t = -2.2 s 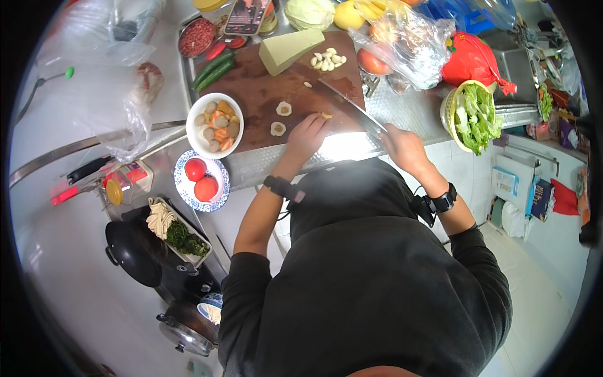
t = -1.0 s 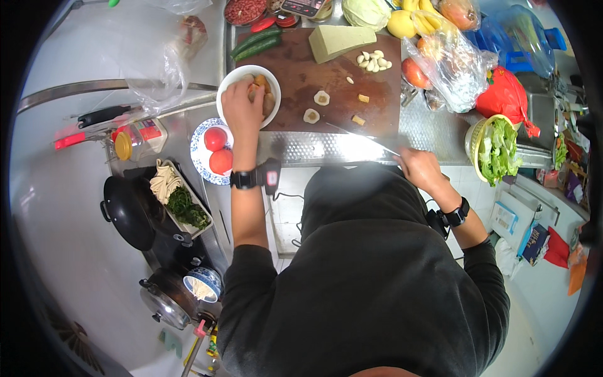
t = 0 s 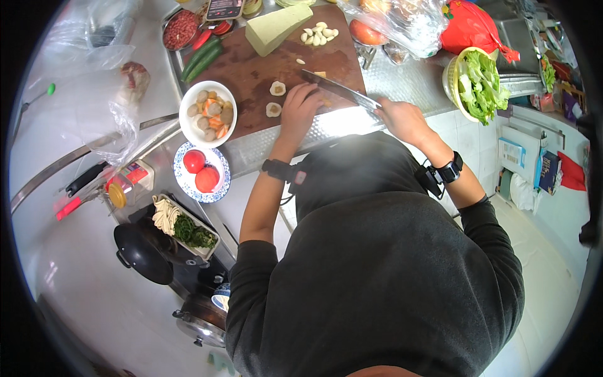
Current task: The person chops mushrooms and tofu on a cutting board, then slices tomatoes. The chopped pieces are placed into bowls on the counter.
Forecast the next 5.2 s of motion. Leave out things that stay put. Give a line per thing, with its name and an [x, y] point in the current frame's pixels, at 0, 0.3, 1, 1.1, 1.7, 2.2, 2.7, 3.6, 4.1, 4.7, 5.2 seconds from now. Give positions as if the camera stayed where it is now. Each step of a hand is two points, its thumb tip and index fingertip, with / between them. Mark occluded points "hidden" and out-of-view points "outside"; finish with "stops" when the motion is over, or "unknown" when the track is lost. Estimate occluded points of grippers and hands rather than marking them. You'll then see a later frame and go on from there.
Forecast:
kitchen cleaver: [345, 91] [344, 87] [338, 97] [340, 91] [343, 90] [345, 91] [347, 107] [348, 90] [307, 122] [316, 89] [320, 93]
yellow fish tofu piece: [320, 98] [316, 90] [312, 84] hidden hidden hidden [315, 78] hidden hidden hidden hidden
brown meatball: hidden hidden hidden hidden [228, 112] [309, 91] [315, 95] [309, 98] [305, 99] hidden hidden
orange and white crab stick: hidden hidden hidden hidden hidden hidden hidden [216, 122] [214, 115] [297, 99] [298, 98]
white stuffed fish ball half: [278, 89] [278, 89] [278, 89] [278, 89] [278, 89] [278, 89] [278, 89] [278, 89] [278, 89] [288, 69] [288, 69]
white stuffed fish ball half: [273, 109] [273, 109] [273, 109] [273, 109] [273, 109] [273, 109] [273, 109] [273, 109] [273, 109] [283, 76] [282, 76]
left hand: [321, 102]/[319, 93] [318, 102]/[313, 96] [321, 103]/[317, 99] [316, 105]/[311, 99] [229, 118]/[230, 108] [313, 102]/[307, 93] [316, 102]/[315, 98] [309, 107]/[304, 103] [212, 115]/[203, 107] [298, 109]/[293, 99] [301, 104]/[292, 97]
right hand: [377, 111]/[380, 106] [377, 112]/[380, 106] [375, 120]/[374, 112] [375, 113]/[378, 108] [379, 109]/[385, 105] [378, 112]/[381, 106] [385, 128]/[388, 121] [382, 118]/[383, 111] [344, 125]/[349, 119] [352, 105]/[356, 100] [357, 110]/[362, 106]

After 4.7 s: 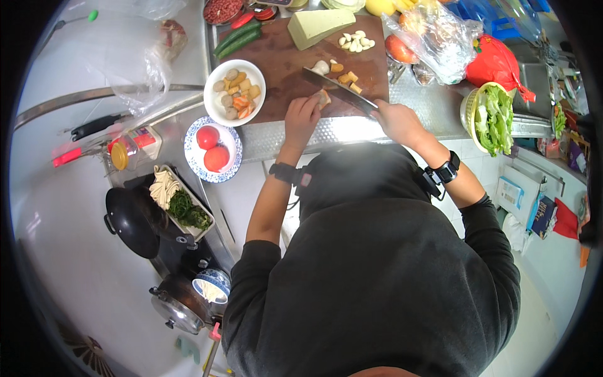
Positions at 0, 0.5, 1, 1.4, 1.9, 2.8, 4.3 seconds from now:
kitchen cleaver: [343, 92] [347, 97] [351, 102] [361, 98] [353, 103] [348, 115] [344, 102]
orange and white crab stick: [323, 98] [324, 98] [320, 98] [301, 88] [290, 92] [289, 95] [313, 96]
grey meatball: hidden hidden [298, 93] [305, 97] [314, 102] [318, 99] hidden
left hand: [322, 108]/[320, 97] [326, 104]/[319, 95] [305, 95]/[298, 89] [317, 105]/[320, 95] [297, 99]/[286, 87] [317, 109]/[320, 104] [321, 111]/[315, 102]
right hand: [374, 114]/[378, 110] [379, 119]/[383, 117] [382, 126]/[386, 124] [392, 124]/[395, 121] [384, 129]/[387, 124] [388, 139]/[387, 133] [377, 127]/[381, 122]

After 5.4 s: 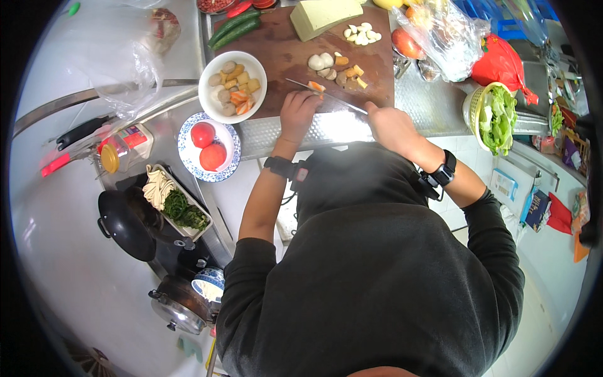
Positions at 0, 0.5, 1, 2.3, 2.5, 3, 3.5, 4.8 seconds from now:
kitchen cleaver: [332, 97] [330, 111] [339, 96] [343, 93] [342, 93] [339, 96] [339, 102] [324, 115]
orange and white crab stick: [316, 88] [313, 95] [322, 80] [324, 77] [324, 77] [324, 77] [324, 77] hidden
orange and white crab stick: [241, 102] [247, 101] [241, 97] [315, 93] stops
left hand: [320, 102]/[319, 98] [242, 98]/[244, 84] [244, 102]/[246, 89] [317, 99]/[306, 84] [320, 107]/[311, 94] [316, 108]/[309, 98] [318, 105]/[308, 97] [254, 86]/[247, 74]
right hand: [374, 121]/[373, 115] [372, 127]/[373, 121] [378, 116]/[381, 111] [376, 114]/[381, 111] [376, 117]/[380, 114] [375, 127]/[378, 121] [373, 133]/[378, 124] [363, 129]/[366, 123]

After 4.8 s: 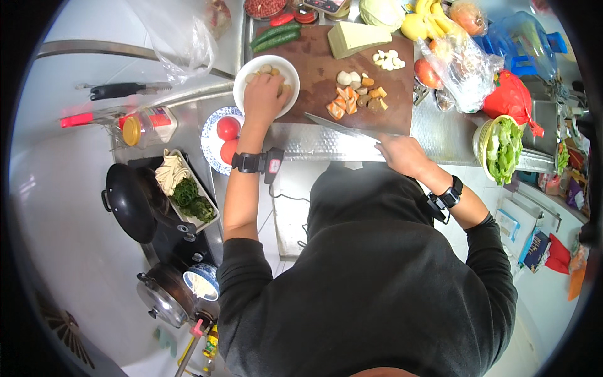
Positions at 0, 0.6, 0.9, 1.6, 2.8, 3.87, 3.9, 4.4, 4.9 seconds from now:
kitchen cleaver: [345, 129] [354, 111] [354, 111] [359, 111] [357, 121] [360, 119] [361, 121] [352, 112] [355, 111]
yellow fish tofu piece: hidden [324, 108] [333, 111] [333, 112] [334, 100] hidden hidden hidden hidden
left hand: [285, 92]/[281, 80] [321, 115]/[318, 102] [336, 118]/[329, 110] [325, 119]/[322, 110] [335, 124]/[331, 117] [321, 116]/[320, 112] [317, 116]/[316, 111] [286, 99]/[277, 95] [331, 117]/[324, 110]
right hand: [380, 147]/[383, 142] [384, 133]/[389, 130] [384, 135]/[390, 132] [385, 135]/[390, 131] [388, 144]/[393, 140] [390, 143]/[394, 138] [390, 145]/[394, 141] [383, 134]/[388, 131] [383, 135]/[389, 132]

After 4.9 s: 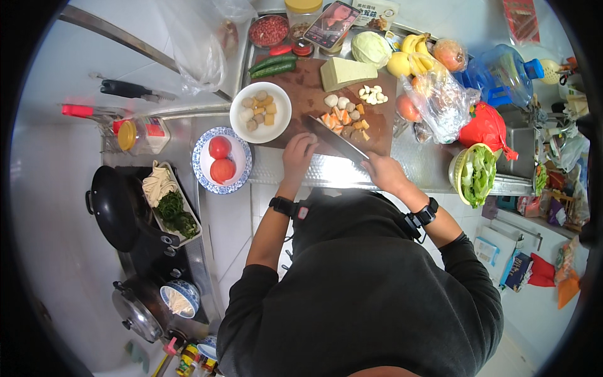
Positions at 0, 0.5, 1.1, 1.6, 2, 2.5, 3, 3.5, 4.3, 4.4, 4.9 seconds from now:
kitchen cleaver: [339, 140] [341, 148] [401, 139] [398, 144] [398, 143] [339, 158] [337, 136] [340, 151] [328, 148] [330, 144] [363, 139]
white fish ball: [246, 115] [246, 115] [246, 115] [240, 110] [260, 122] [289, 140] [315, 140] [315, 142] [316, 143] [316, 146] hidden
left hand: [316, 145]/[310, 138] [318, 149]/[312, 139] [304, 131]/[298, 117] [243, 115]/[237, 106] [252, 119]/[244, 109] [290, 152]/[281, 132] [315, 152]/[318, 143] [317, 154]/[315, 147] [317, 157]/[314, 151] [318, 157]/[312, 149] [318, 144]/[314, 136]
right hand: [364, 164]/[369, 161] [366, 169]/[372, 165] [411, 170]/[415, 170] [411, 172]/[415, 172] [411, 171]/[415, 171] [370, 175]/[373, 171] [363, 158]/[368, 158] [370, 171]/[375, 167] [365, 164]/[361, 158] [364, 162]/[363, 157] [389, 166]/[393, 163]

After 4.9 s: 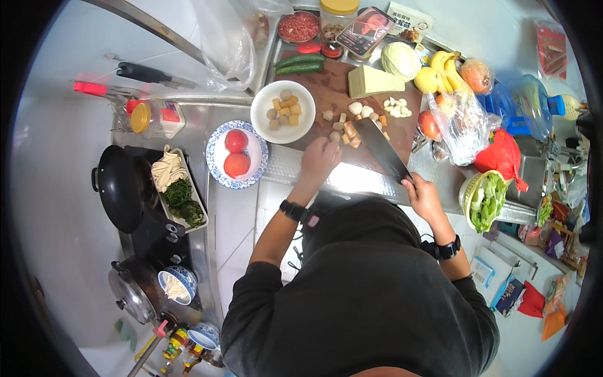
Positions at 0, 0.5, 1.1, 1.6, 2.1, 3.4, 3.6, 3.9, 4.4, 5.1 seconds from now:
kitchen cleaver: [382, 151] [384, 153] [382, 159] [380, 156] [356, 160] [388, 149] [386, 147] [386, 147] [387, 152] [363, 159]
yellow fish tofu piece: hidden hidden hidden [325, 135] [335, 144] hidden hidden hidden hidden hidden
yellow fish tofu piece: hidden hidden hidden hidden hidden hidden hidden hidden [288, 101] [331, 146]
left hand: [336, 149]/[333, 141] [294, 106]/[292, 98] [293, 112]/[296, 109] [321, 150]/[323, 143] [334, 159]/[334, 154] [292, 105]/[282, 99] [296, 101]/[281, 102] [303, 109]/[286, 101] [286, 103]/[280, 97] [332, 157]/[328, 150]
right hand: [404, 182]/[408, 179] [406, 184]/[409, 183] [403, 190]/[407, 188] [400, 186]/[404, 185] [382, 183]/[388, 178] [406, 181]/[411, 180] [405, 181]/[410, 180] [404, 182]/[408, 179] [406, 184]/[409, 182] [386, 184]/[392, 183]

